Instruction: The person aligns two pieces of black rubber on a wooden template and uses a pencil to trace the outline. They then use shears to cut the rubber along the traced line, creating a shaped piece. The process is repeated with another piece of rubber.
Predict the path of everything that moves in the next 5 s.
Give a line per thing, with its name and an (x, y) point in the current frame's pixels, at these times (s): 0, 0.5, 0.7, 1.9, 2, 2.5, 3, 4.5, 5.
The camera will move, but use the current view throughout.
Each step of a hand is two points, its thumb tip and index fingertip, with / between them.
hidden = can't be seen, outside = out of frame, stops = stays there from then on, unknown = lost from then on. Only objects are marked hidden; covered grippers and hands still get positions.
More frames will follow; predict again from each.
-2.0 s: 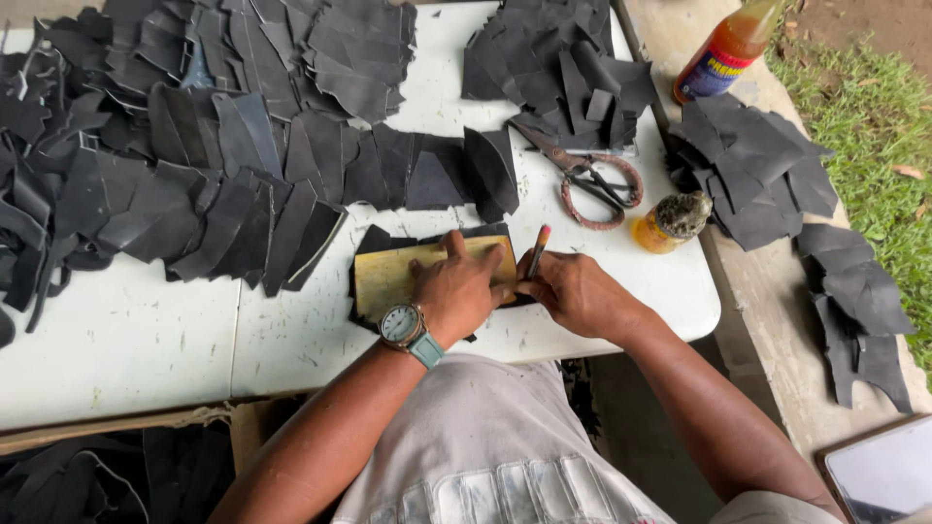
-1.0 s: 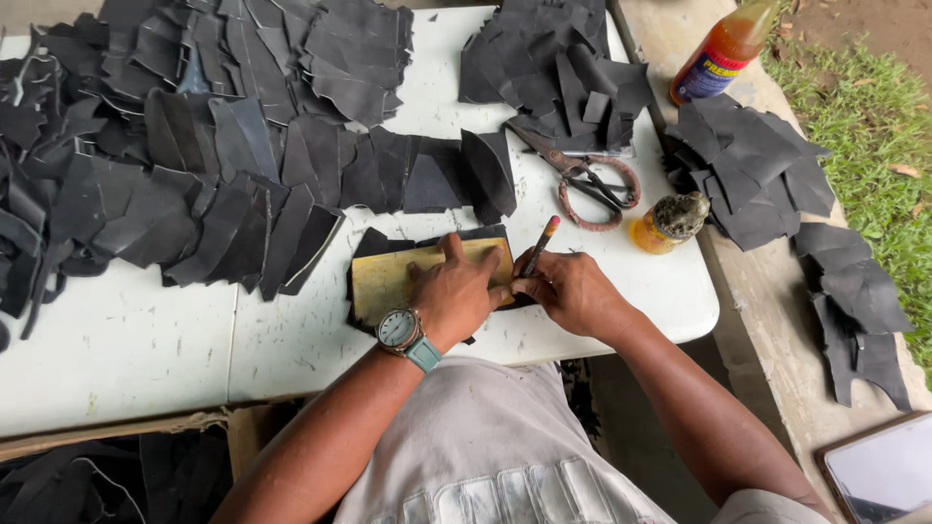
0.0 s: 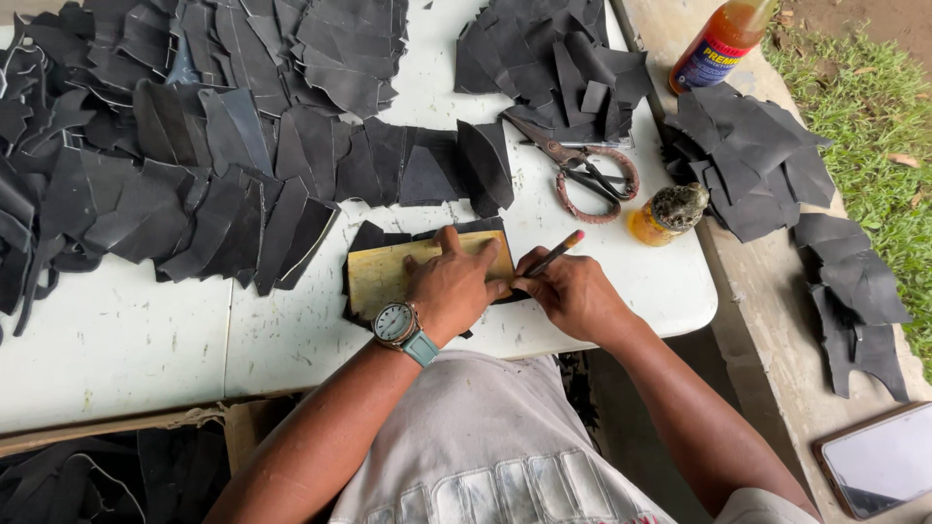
black pencil with red eraser: (550, 258) (557, 256) (526, 268) (529, 275) (536, 278) (543, 272) (531, 273) (547, 275) (540, 270)
left hand: (502, 285)/(495, 240) (503, 287)/(495, 240) (495, 279)/(490, 247) (486, 287)/(490, 248) (483, 283)/(489, 246) (477, 291)/(491, 243) (480, 296)/(491, 242) (468, 296)/(490, 236) (469, 299)/(492, 236)
right hand: (519, 281)/(523, 275) (527, 287)/(531, 281) (514, 296)/(517, 286) (517, 301)/(514, 297) (517, 300)/(515, 294) (510, 301)/(508, 294) (503, 301)/(502, 292) (512, 299)/(506, 293) (510, 296)/(507, 290)

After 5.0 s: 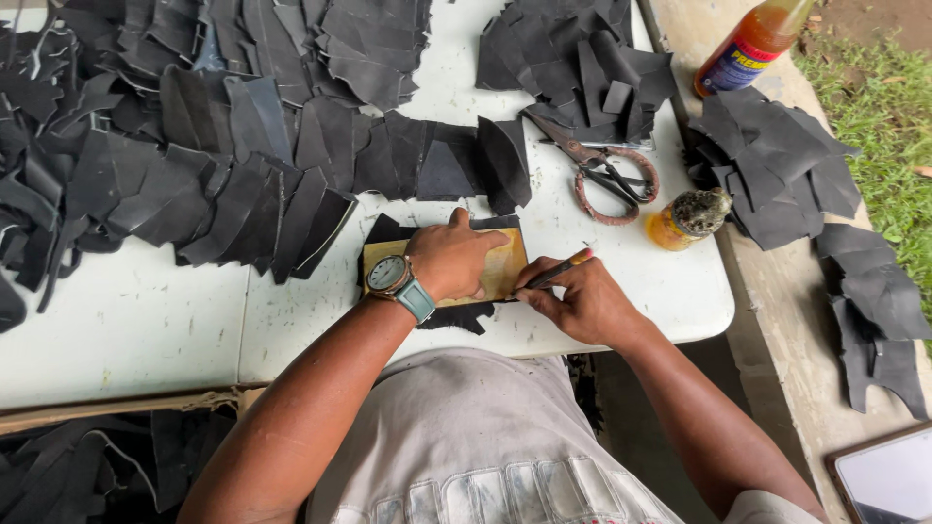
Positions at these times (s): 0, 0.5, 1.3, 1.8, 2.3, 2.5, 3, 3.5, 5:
black pencil with red eraser: (555, 272) (524, 282) (549, 274) (581, 255) (531, 296) (493, 295) (483, 304) (511, 287) (542, 270)
left hand: (481, 299)/(507, 237) (492, 284)/(502, 238) (485, 288)/(496, 240) (486, 292)/(496, 237) (461, 292)/(491, 245) (462, 277)/(492, 241) (462, 274)/(490, 239) (458, 278)/(486, 235) (463, 303)/(483, 232)
right hand: (524, 298)/(521, 292) (509, 302)/(509, 289) (510, 297)/(512, 290) (538, 285)/(538, 282) (486, 312)/(487, 303) (455, 316)/(462, 308) (446, 317)/(453, 308) (468, 307)/(471, 301) (506, 300)/(509, 297)

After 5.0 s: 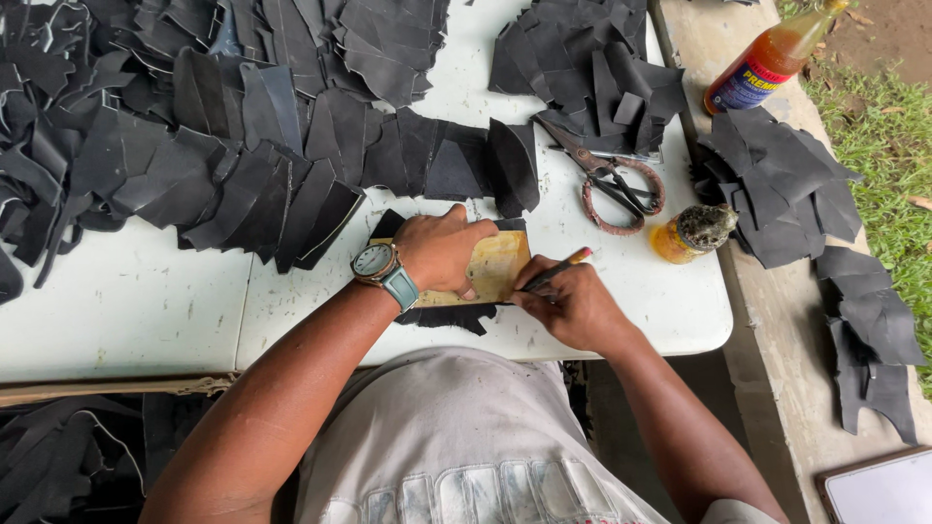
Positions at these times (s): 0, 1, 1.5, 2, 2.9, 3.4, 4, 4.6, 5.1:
black pencil with red eraser: (550, 274) (472, 286) (455, 299) (462, 289) (457, 294) (491, 280) (561, 262) (573, 261) (570, 199)
left hand: (469, 303)/(492, 233) (454, 282)/(487, 251) (441, 285)/(485, 248) (447, 292)/(483, 250) (445, 287)/(484, 248) (436, 281)/(491, 258) (458, 280)/(501, 263) (462, 280)/(506, 266) (468, 291)/(511, 259)
right hand: (513, 301)/(516, 299) (441, 313)/(447, 303) (427, 316)/(430, 308) (437, 312)/(447, 310) (434, 313)/(444, 315) (469, 306)/(472, 307) (532, 286)/(537, 285) (543, 274)/(545, 274) (539, 231)/(546, 234)

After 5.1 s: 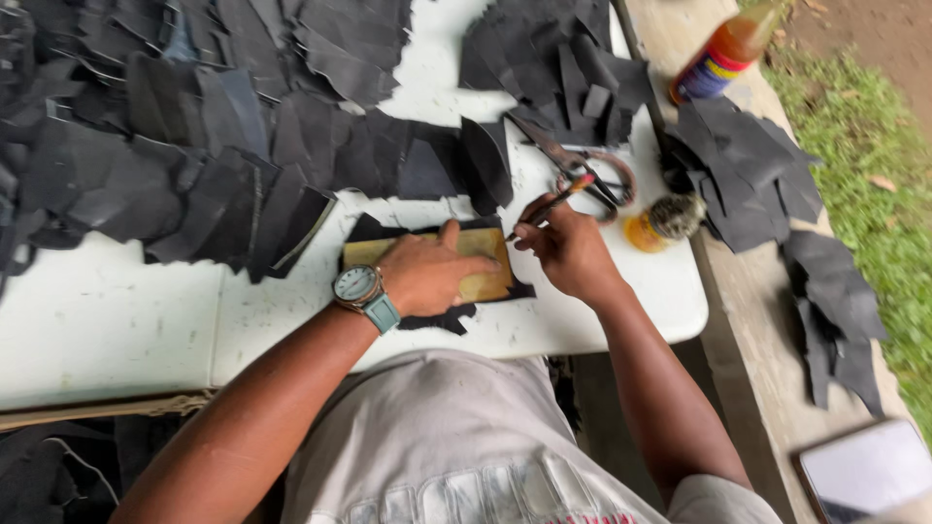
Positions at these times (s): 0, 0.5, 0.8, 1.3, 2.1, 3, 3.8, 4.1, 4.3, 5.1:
black pencil with red eraser: (552, 205) (440, 295) (421, 311) (403, 317) (414, 301) (406, 316) (513, 286) (547, 206) (433, 217) (360, 258)
rectangular wooden template: (427, 268) (441, 279) (439, 278) (440, 279) (443, 278) (442, 279) (435, 275) (433, 277) (429, 274) (444, 261)
left hand: (456, 301)/(497, 267) (417, 299)/(458, 269) (391, 300)/(457, 273) (410, 295)/(460, 272) (390, 300)/(455, 271) (423, 301)/(457, 271) (403, 279)/(455, 271) (434, 301)/(449, 271) (446, 298)/(449, 276) (455, 298)/(457, 276)
right hand: (523, 238)/(530, 240) (408, 325)/(413, 318) (395, 330)/(395, 324) (385, 331)/(385, 325) (398, 323)/(405, 317) (391, 330)/(385, 324) (485, 307)/(483, 302) (504, 223)/(499, 215) (400, 266)/(396, 255) (347, 298)/(356, 289)

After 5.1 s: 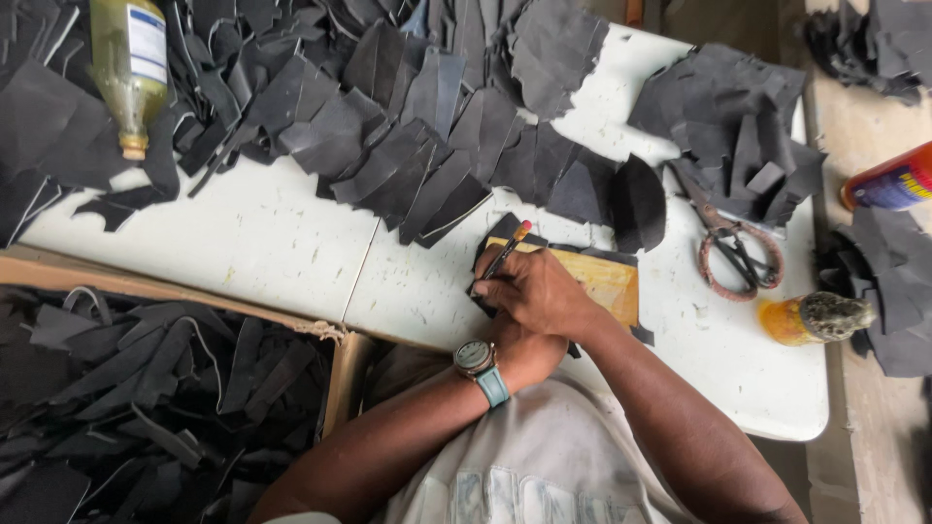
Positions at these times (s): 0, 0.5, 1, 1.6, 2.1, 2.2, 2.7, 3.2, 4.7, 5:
black pencil with red eraser: (501, 256) (501, 254) (502, 262) (505, 259) (502, 253) (500, 251) (487, 239) (504, 223) (645, 223) (683, 228)
left hand: (561, 321)/(568, 300) (569, 317)/(578, 285) (569, 315)/(583, 280) (564, 317)/(589, 281) (557, 318)/(566, 294) (557, 318)/(562, 296) (558, 318)/(567, 296) (554, 331)/(557, 329) (566, 324)/(586, 289) (561, 309)/(599, 284)
right hand: (479, 290)/(486, 284) (483, 290)/(490, 277) (486, 295)/(495, 290) (490, 295)/(498, 281) (481, 289)/(491, 279) (480, 287)/(489, 279) (474, 282)/(496, 274) (484, 258)/(491, 248) (609, 254)/(609, 249) (642, 263)/(640, 258)

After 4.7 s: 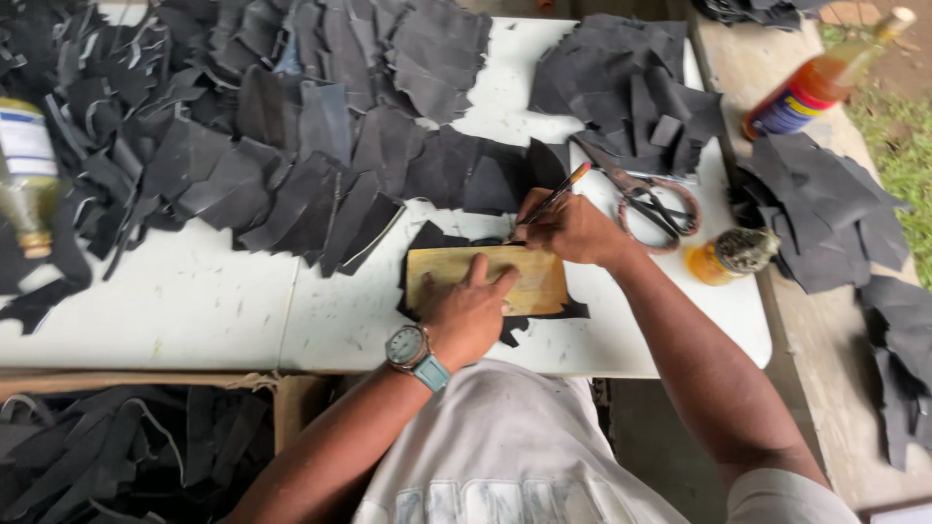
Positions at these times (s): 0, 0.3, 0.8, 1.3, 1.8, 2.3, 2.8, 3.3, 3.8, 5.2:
black pencil with red eraser: (550, 201) (591, 199) (620, 200) (643, 274) (621, 211) (630, 261) (630, 274) (605, 282) (623, 253) (615, 281)
black rubber piece: (486, 287) (486, 287) (486, 287) (486, 287) (486, 287) (486, 287) (486, 287) (486, 287) (486, 287) (685, 200)
left hand: (500, 311)/(514, 273) (495, 298)/(527, 266) (545, 304)/(548, 261) (542, 305)/(547, 260) (542, 305)/(547, 261) (541, 302)/(545, 258) (541, 303)/(547, 258) (536, 300)/(548, 259) (541, 301)/(546, 260) (485, 297)/(441, 235)
right hand: (525, 236)/(525, 232) (557, 238)/(555, 234) (579, 237)/(585, 232) (596, 298)/(600, 295) (576, 233)/(582, 230) (586, 285)/(593, 283) (582, 302)/(590, 298) (569, 310)/(574, 300) (582, 279)/(592, 274) (696, 223)/(710, 185)

